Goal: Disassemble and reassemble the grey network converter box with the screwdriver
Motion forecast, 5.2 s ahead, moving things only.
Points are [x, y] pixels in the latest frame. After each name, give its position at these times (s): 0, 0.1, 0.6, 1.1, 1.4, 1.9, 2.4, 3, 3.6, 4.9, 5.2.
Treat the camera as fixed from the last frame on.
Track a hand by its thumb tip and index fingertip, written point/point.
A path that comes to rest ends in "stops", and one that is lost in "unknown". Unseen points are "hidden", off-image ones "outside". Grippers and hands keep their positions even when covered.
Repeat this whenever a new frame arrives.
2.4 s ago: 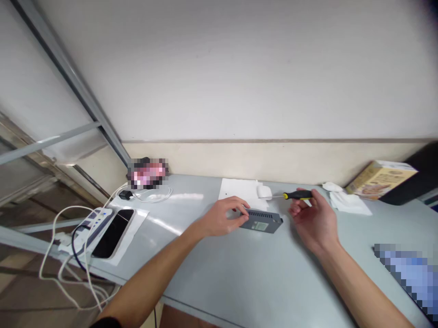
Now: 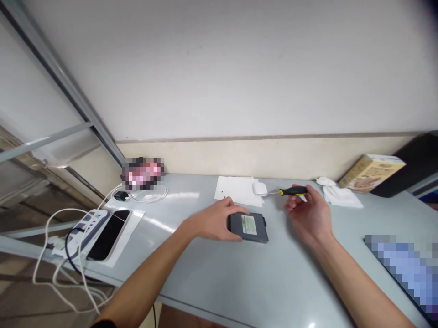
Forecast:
grey network converter box: [248, 226] [248, 225] [247, 216] [248, 216] [247, 216] [247, 216] [247, 216] [247, 216] [247, 216] [257, 217] [258, 217]
black and yellow screwdriver: [286, 191] [286, 191] [263, 188] [255, 193] [251, 195] [249, 195] [251, 194] [253, 194] [262, 191] [304, 195] [302, 195]
left hand: [242, 243]/[250, 216] [243, 239]/[247, 213] [239, 208]/[233, 222] [231, 198]/[233, 211] [218, 191]/[219, 200] [217, 195]/[221, 198] [219, 197]/[223, 194] [224, 198]/[225, 198] [227, 194]/[229, 195] [255, 218]/[262, 211] [255, 217]/[261, 211]
right hand: [304, 185]/[297, 186] [304, 185]/[299, 186] [283, 185]/[275, 184] [271, 190]/[264, 187] [265, 194]/[260, 190] [263, 195]/[257, 190] [270, 191]/[262, 188] [271, 190]/[262, 188] [282, 187]/[272, 184] [336, 183]/[313, 183] [329, 188]/[307, 178]

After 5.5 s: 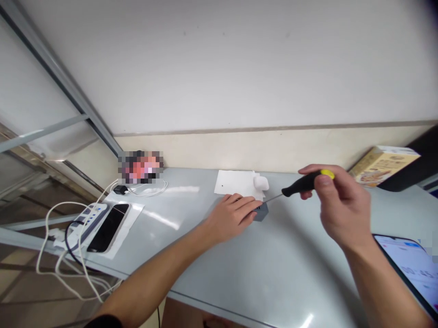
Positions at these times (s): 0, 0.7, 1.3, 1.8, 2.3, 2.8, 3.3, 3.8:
grey network converter box: [258, 211] [258, 211] [248, 210] stops
black and yellow screwdriver: [299, 187] [303, 184] [250, 186] [249, 186] [249, 187] [252, 186] [254, 186] [259, 186]
left hand: [255, 212]/[263, 205] [251, 211]/[259, 206] [228, 193]/[237, 187] [221, 189]/[222, 184] [220, 187]/[221, 188] [220, 185]/[223, 187] [219, 185]/[223, 188] [225, 188]/[229, 190]
right hand: [315, 175]/[297, 173] [329, 167]/[311, 175] [264, 186]/[257, 181] [264, 187]/[256, 180] [267, 186]/[258, 180] [271, 185]/[260, 180] [274, 185]/[261, 180] [281, 183]/[267, 180]

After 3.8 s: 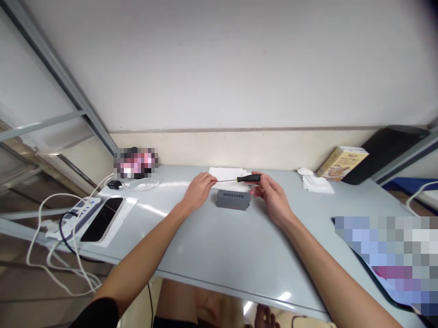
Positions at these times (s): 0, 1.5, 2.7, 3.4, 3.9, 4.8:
black and yellow screwdriver: [244, 179] [254, 181] [268, 177] stops
left hand: [215, 181]/[218, 184] [224, 189]/[224, 191] stops
right hand: [261, 175]/[251, 174] [274, 172]/[262, 174] [287, 169]/[276, 173] stops

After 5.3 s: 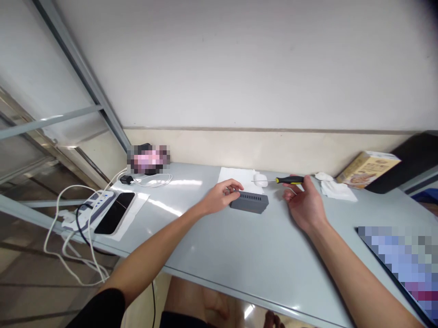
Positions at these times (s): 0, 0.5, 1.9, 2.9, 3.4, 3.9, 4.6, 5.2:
black and yellow screwdriver: [283, 180] [283, 180] [284, 180] [283, 180] [279, 186] [268, 210] [257, 216] [261, 212]
left hand: [238, 194]/[242, 193] [244, 205]/[245, 194] [243, 203]/[240, 194] [238, 192]/[235, 199] [236, 193]/[235, 198] [236, 192]/[235, 198] [236, 192]/[236, 197] [237, 191]/[238, 196]
right hand: [304, 173]/[291, 177] [304, 174]/[292, 176] [305, 172]/[292, 176] [305, 173]/[292, 177] [301, 174]/[284, 180] [284, 199]/[275, 200] [264, 215]/[258, 209] [271, 210]/[264, 204]

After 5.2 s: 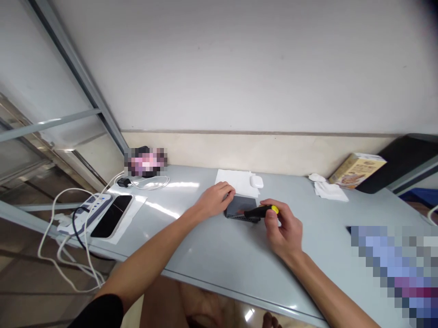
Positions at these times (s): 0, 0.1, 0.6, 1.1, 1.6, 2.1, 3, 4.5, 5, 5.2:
black and yellow screwdriver: [256, 213] [256, 212] [272, 196] [287, 202] [281, 212] [279, 211] [281, 211] [282, 208] [283, 201] [282, 201]
left hand: [233, 192]/[235, 198] [233, 192]/[235, 197] [239, 200]/[239, 202] [225, 187]/[225, 190] [221, 185]/[222, 186] [222, 187]/[224, 187] [220, 185]/[223, 184] [247, 219]/[251, 217] [250, 216]/[246, 217] [247, 212]/[244, 209]
right hand: [266, 210]/[259, 205] [267, 207]/[261, 204] [298, 192]/[284, 192] [317, 194]/[299, 196] [300, 198]/[287, 202] [296, 200]/[286, 202] [299, 200]/[287, 200] [308, 195]/[292, 198] [310, 189]/[295, 194] [309, 189]/[292, 193]

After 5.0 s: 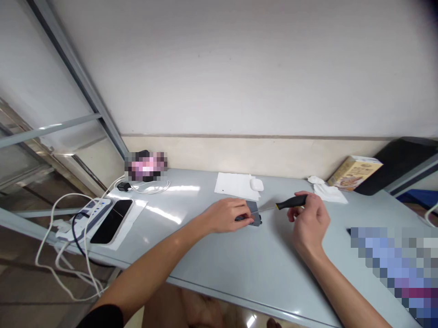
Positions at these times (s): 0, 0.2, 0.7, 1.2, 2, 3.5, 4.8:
grey network converter box: [249, 213] [249, 213] [245, 213] [245, 213] [245, 213] [238, 220] [232, 219]
black and yellow screwdriver: [285, 204] [283, 204] [283, 202] [283, 201] [281, 205] [283, 203] [275, 200]
left hand: [251, 220]/[248, 221] [249, 216]/[245, 213] [248, 213]/[246, 215] [217, 188]/[219, 189] [220, 189]/[221, 191] [232, 209]/[238, 206] [238, 207]/[243, 206]
right hand: [311, 193]/[296, 197] [310, 192]/[293, 196] [308, 192]/[293, 195] [308, 193]/[293, 195] [302, 193]/[289, 197] [306, 192]/[292, 196] [296, 192]/[284, 196]

